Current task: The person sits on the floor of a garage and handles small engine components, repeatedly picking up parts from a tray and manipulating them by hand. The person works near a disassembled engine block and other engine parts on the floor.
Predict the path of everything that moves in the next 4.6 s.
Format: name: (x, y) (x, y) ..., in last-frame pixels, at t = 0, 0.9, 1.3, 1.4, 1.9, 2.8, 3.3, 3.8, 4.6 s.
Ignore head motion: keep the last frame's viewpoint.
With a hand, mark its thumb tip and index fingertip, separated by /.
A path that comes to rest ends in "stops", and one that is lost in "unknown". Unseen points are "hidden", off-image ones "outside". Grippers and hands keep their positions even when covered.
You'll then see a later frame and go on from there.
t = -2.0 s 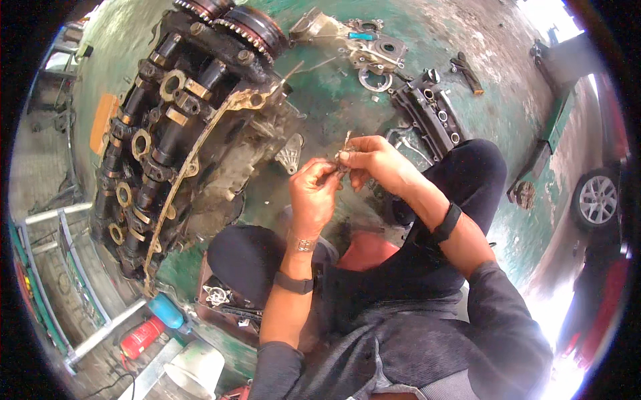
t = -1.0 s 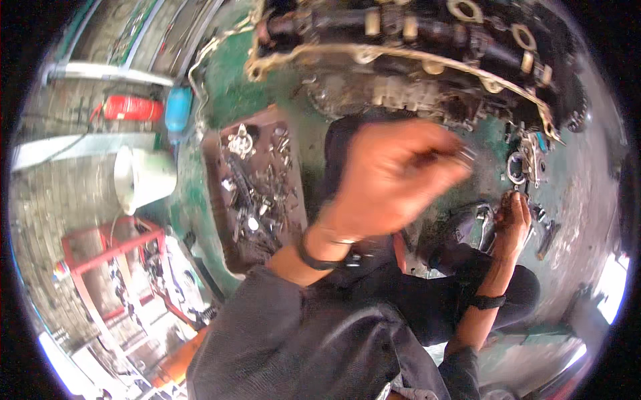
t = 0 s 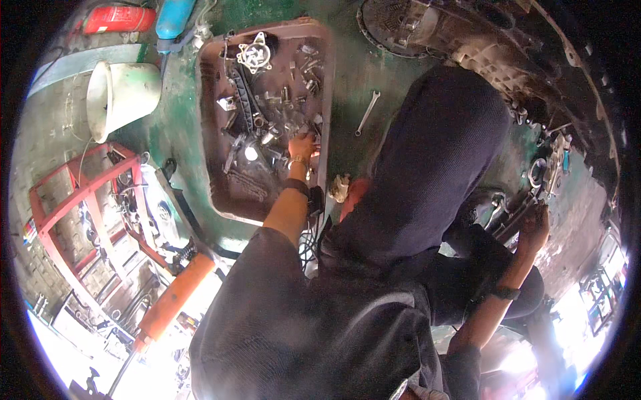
small metal chain tensioner: (541, 204) (541, 204) (539, 203) (539, 201) (537, 202) (535, 203) (531, 203) (530, 193) (530, 196)
long thin steel bolt: hidden hidden (296, 150) (295, 148) (514, 193) (537, 188) (534, 191) (533, 185) (530, 185)
left hand: (308, 134)/(312, 136) (299, 158)/(296, 160) (299, 158)/(294, 162) (295, 153)/(293, 156) (501, 192)/(515, 166) (538, 187)/(540, 185) (536, 191)/(532, 190) (535, 185)/(525, 190) (531, 186)/(526, 188)
right hand: (536, 210)/(536, 201) (540, 207)/(534, 200) (534, 208)/(534, 197) (537, 205)/(534, 196) (544, 210)/(543, 199) (544, 208)/(539, 193) (526, 204)/(536, 197) (528, 197)/(529, 193) (529, 195)/(534, 192)

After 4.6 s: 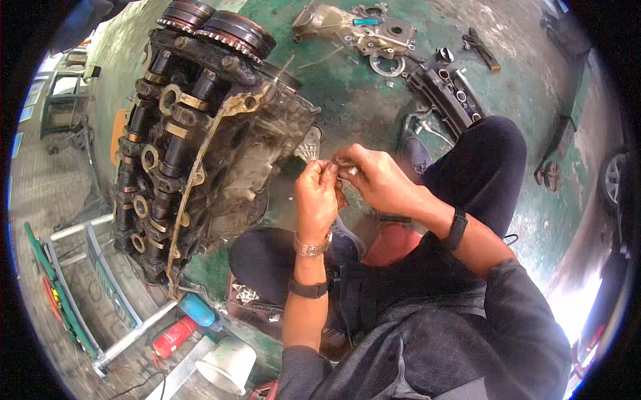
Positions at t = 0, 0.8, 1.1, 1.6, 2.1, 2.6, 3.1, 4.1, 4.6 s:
small metal chain tensioner: (347, 167) (358, 151) (354, 140) (342, 159) (345, 164) (340, 169) (330, 162) stops
left hand: (336, 165)/(339, 170) (325, 166)/(325, 159) (335, 169)/(334, 164) (338, 172)/(338, 168) (331, 165)/(329, 144) (345, 173)/(345, 155) (333, 162)/(334, 152) (335, 160)/(331, 151) (335, 159)/(336, 155)
right hand: (344, 170)/(343, 158) (359, 140)/(355, 148) (359, 144)/(346, 137) (342, 170)/(349, 174) (349, 150)/(351, 173) (349, 151)/(348, 178) (346, 166)/(351, 161) stops

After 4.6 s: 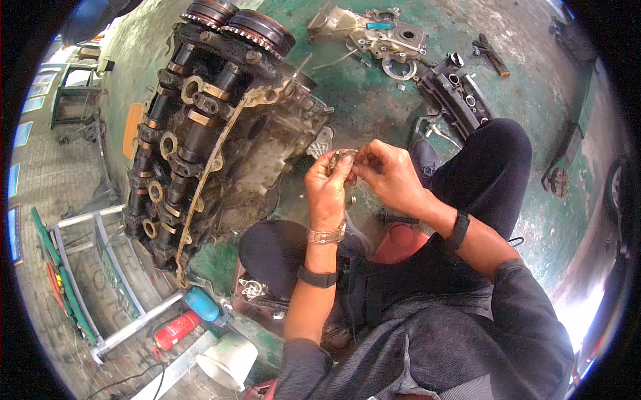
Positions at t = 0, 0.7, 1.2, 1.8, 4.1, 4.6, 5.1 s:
small metal chain tensioner: (342, 159) (341, 160) (341, 160) (340, 161) (326, 158) (342, 157) (348, 161)
long thin steel bolt: (357, 161) (355, 159) (357, 160) (358, 160) (356, 147) (355, 158) (358, 159)
left hand: (347, 155)/(348, 151) (343, 159)/(344, 151) (349, 158)/(346, 150) (350, 162)/(345, 153) (333, 157)/(323, 137) (332, 159)/(337, 143) (340, 158)/(351, 149)
right hand: (358, 166)/(364, 159) (358, 164)/(365, 166) (358, 165)/(365, 158) (362, 163)/(368, 156) (361, 151)/(363, 161) (356, 160)/(362, 161) (362, 163)/(371, 158)

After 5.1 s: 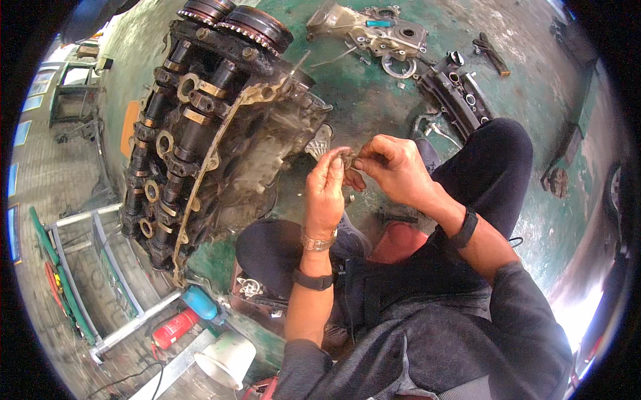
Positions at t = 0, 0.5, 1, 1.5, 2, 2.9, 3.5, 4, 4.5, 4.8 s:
small metal chain tensioner: (347, 160) (342, 162) (338, 172) (336, 158) (342, 155) (343, 163) stops
long thin steel bolt: (357, 158) (352, 164) (350, 172) (348, 163) (354, 161) (353, 169) (350, 167) (351, 165) (357, 173) (356, 160)
left hand: (339, 157)/(350, 148) (335, 157)/(347, 159) (326, 158)/(341, 161) (332, 154)/(339, 149) (345, 161)/(348, 153) (344, 158)/(346, 165) (337, 155)/(340, 162) (338, 156)/(342, 161) (354, 160)/(353, 156) (357, 163)/(347, 163)
right hand: (361, 162)/(370, 157) (353, 164)/(364, 174) (354, 164)/(360, 182) (350, 165)/(352, 171) (355, 164)/(359, 162) (354, 169)/(362, 181) (351, 169)/(359, 169) (351, 166)/(361, 167) (356, 160)/(361, 180) (356, 152)/(365, 156)

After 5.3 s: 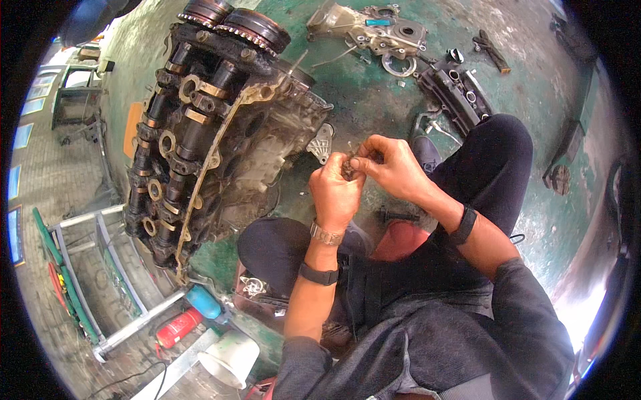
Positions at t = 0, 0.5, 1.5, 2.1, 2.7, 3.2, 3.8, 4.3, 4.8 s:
small metal chain tensioner: (350, 167) (352, 172) (332, 153) (345, 166) (345, 164) (342, 159) (345, 159) (346, 167) (344, 168)
left hand: (362, 165)/(351, 162) (367, 170)/(360, 175) (344, 157)/(336, 144) (345, 163)/(352, 164) (342, 160)/(347, 166) (334, 155)/(342, 151) (347, 159)/(342, 152) (346, 164)/(350, 160) (344, 162)/(343, 160)
right hand: (357, 161)/(366, 157) (362, 163)/(361, 155) (360, 157)/(352, 145) (362, 167)/(361, 161) (354, 167)/(361, 169) (363, 149)/(356, 154) (359, 152)/(360, 166) (355, 162)/(358, 158) (362, 162)/(363, 157)

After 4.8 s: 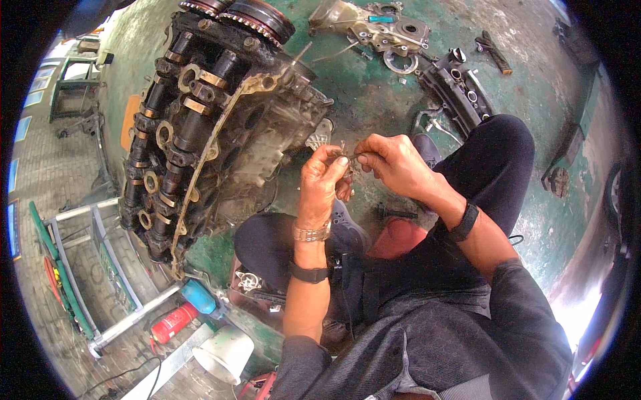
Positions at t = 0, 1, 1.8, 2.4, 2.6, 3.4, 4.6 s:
small metal chain tensioner: (345, 163) (337, 159) (345, 163) (339, 148) (253, 200) (325, 275) hidden
long thin steel bolt: (355, 156) (351, 158) (354, 158) (362, 142) (370, 141) hidden hidden
left hand: (344, 157)/(344, 155) (341, 153)/(342, 152) (348, 155)/(352, 161) (343, 151)/(347, 146) (254, 213)/(255, 195) (327, 272)/(334, 275) (344, 279)/(345, 281)
right hand: (363, 157)/(363, 153) (355, 159)/(365, 159) (353, 161)/(365, 162) (365, 150)/(365, 139) (370, 138)/(369, 132) (389, 109)/(389, 114) (389, 116)/(390, 121)

